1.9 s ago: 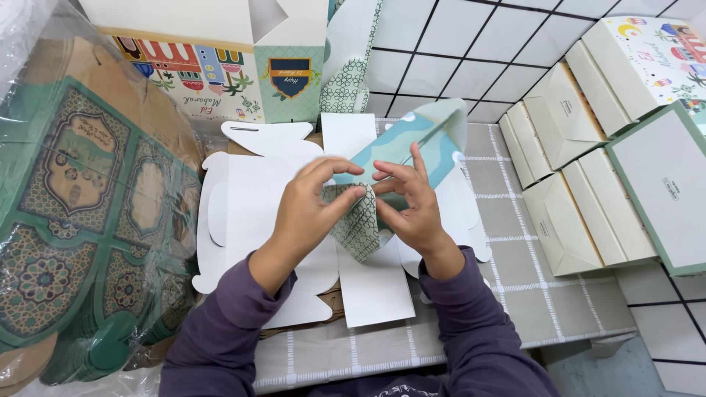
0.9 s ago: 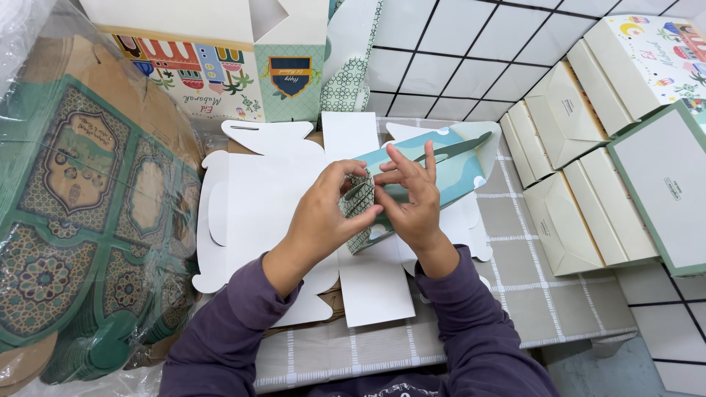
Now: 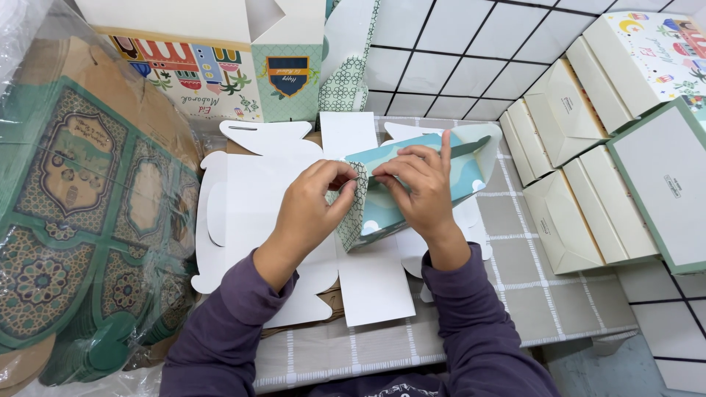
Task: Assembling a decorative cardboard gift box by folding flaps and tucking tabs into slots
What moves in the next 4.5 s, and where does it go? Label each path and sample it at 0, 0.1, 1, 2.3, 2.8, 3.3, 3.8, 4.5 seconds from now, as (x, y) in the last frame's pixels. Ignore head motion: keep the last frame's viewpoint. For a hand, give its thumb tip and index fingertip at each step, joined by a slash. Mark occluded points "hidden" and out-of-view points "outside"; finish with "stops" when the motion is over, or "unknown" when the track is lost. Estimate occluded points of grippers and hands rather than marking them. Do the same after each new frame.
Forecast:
assembled teal gift box: (415, 185) (415, 186) (411, 188) (323, 171) (313, 175) (311, 174) (311, 181) (316, 163)
left hand: (352, 182)/(354, 177) (352, 183)/(354, 177) (352, 176)/(352, 176) (231, 121)/(248, 113) (320, 155)/(335, 135) (319, 154)/(332, 137) (334, 159)/(331, 148) (378, 214)/(367, 170)
right hand: (375, 173)/(375, 173) (375, 173)/(374, 174) (374, 172)/(371, 165) (399, 175)/(423, 124) (392, 177)/(408, 135) (380, 178)/(394, 132) (387, 192)/(394, 162) (393, 195)/(392, 189)

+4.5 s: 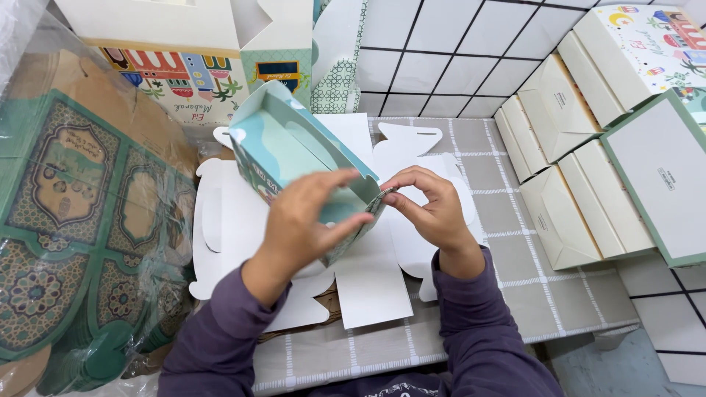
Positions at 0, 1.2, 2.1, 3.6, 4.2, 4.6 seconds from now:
assembled teal gift box: (307, 165) (306, 157) (314, 159) (316, 160) (360, 162) (367, 155)
left hand: (369, 215)/(356, 171) (357, 197)/(360, 180) (370, 208)/(372, 180) (342, 178)/(331, 159) (307, 153)/(285, 118) (323, 164)/(290, 129)
right hand: (384, 196)/(384, 189) (381, 183)/(375, 182) (380, 192)/(380, 194) (375, 192)/(380, 173) (449, 141)/(435, 130) (388, 145)/(402, 115)

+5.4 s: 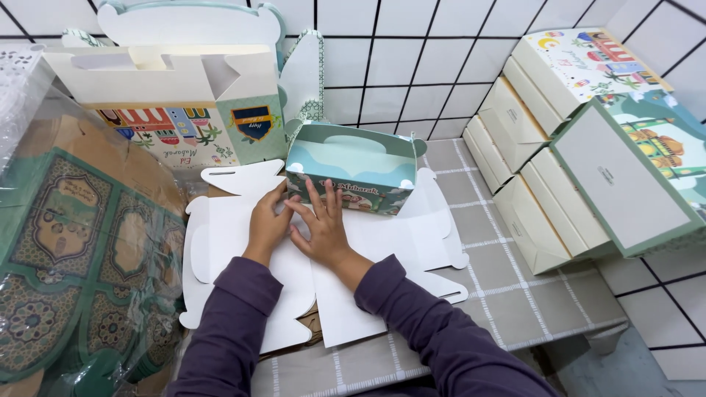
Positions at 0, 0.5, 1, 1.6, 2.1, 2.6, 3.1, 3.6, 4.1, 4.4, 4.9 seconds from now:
assembled teal gift box: (353, 169) (364, 163) (384, 152) (384, 158) (383, 155) (430, 136) (482, 145) (456, 157) (475, 163) (481, 168) (473, 181)
left hand: (300, 196)/(288, 179) (297, 199)/(294, 184) (309, 203)/(296, 190) (309, 201)/(291, 188) (302, 202)/(287, 187) (297, 202)/(288, 188) (295, 204)/(290, 193) stops
right hand: (292, 225)/(285, 200) (300, 216)/(298, 191) (321, 200)/(340, 171) (322, 202)/(337, 175) (389, 133)/(393, 97) (472, 110)/(467, 91) (510, 125)/(500, 125) (423, 167)/(422, 151) (432, 181)/(433, 173) (416, 185)/(424, 162) (432, 224)/(454, 226)

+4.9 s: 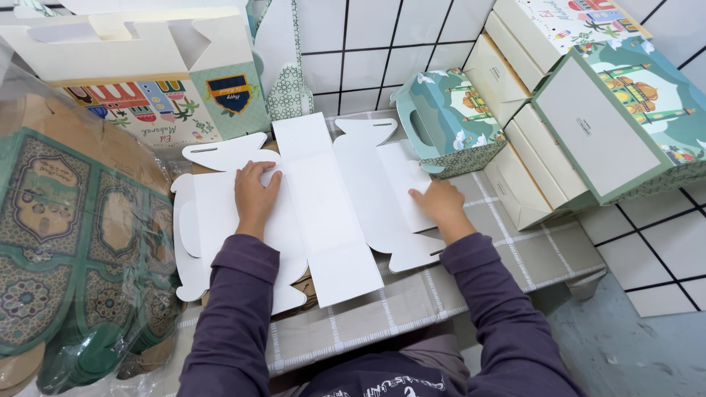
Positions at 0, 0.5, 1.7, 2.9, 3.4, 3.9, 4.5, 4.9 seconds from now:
stack of flat white and teal box blanks: (321, 204) (321, 205) (315, 203) (300, 190) (296, 198) (295, 200) (314, 213) (313, 213)
left hand: (277, 172)/(273, 166) (276, 173)/(272, 166) (345, 275)/(353, 239) (352, 255)/(347, 260) (341, 285)/(350, 268) (364, 296)/(377, 266) (357, 340)/(372, 313) (286, 327)/(292, 319)
right hand: (414, 187)/(435, 188) (420, 182)/(439, 188) (437, 177)/(431, 178) (350, 266)/(331, 171) (327, 236)/(312, 189) (326, 239)/(316, 196) (343, 260)/(351, 190) (341, 251)/(339, 206)

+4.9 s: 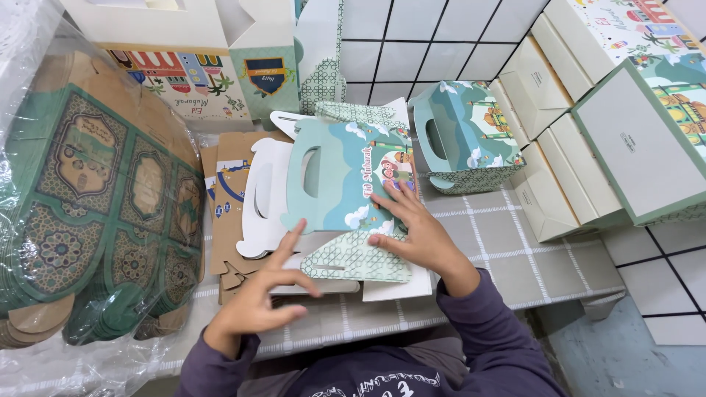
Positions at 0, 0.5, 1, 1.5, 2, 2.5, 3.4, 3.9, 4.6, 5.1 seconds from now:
assembled teal gift box: (467, 136) (467, 136) (467, 136) (467, 136) (476, 129) (485, 117) stops
stack of flat white and teal box blanks: (344, 198) (346, 203) (338, 210) (311, 204) (315, 195) (316, 197) (314, 197) (309, 193) stops
left hand: (310, 307)/(316, 301) (297, 245)/(284, 208) (269, 243)/(250, 204) (268, 288)/(259, 240) (329, 250)/(326, 195) (349, 153)/(324, 124) (342, 154)/(322, 135) (326, 137)/(311, 133) (297, 115)/(293, 133) (297, 115)/(293, 129)
right hand: (369, 240)/(370, 195) (386, 231)/(421, 167) (392, 217)/(410, 171) (358, 207)/(365, 168) (451, 143)/(458, 113) (482, 132)/(475, 95) (388, 97)/(417, 96) (352, 97)/(376, 87) (314, 116)/(323, 136) (316, 112)/(319, 132)

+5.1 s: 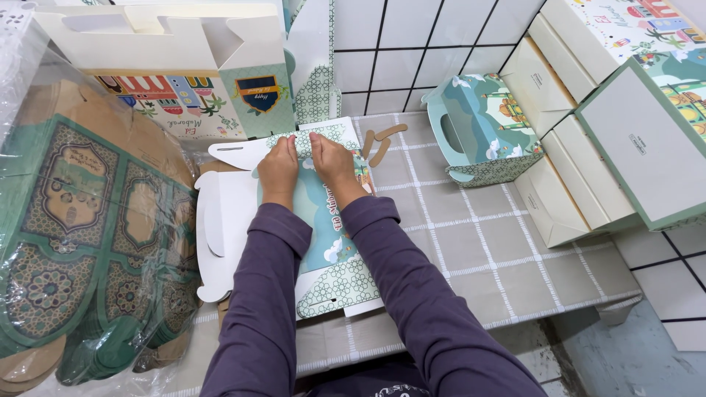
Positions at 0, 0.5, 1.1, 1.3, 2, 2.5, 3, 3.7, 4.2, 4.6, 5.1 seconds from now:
stack of flat white and teal box blanks: (309, 215) (306, 217) (303, 220) (302, 220) (300, 224) (301, 224) (302, 227) stops
left hand: (292, 137)/(289, 151) (240, 146)/(249, 151) (251, 155)/(254, 152) (261, 147)/(264, 138) (278, 142)/(272, 147) (253, 139)/(264, 150) (259, 145)/(264, 167) (254, 146)/(262, 167) (248, 158)/(254, 168) (252, 174)/(254, 171) (255, 174)/(256, 170)
right hand: (311, 135)/(315, 153) (352, 132)/(343, 140) (348, 136)/(339, 143) (332, 138)/(328, 119) (308, 145)/(322, 152) (325, 133)/(331, 161) (333, 129)/(334, 158) (335, 130)/(335, 152) (303, 174)/(305, 159) (300, 181)/(299, 164) (302, 180)/(302, 163)

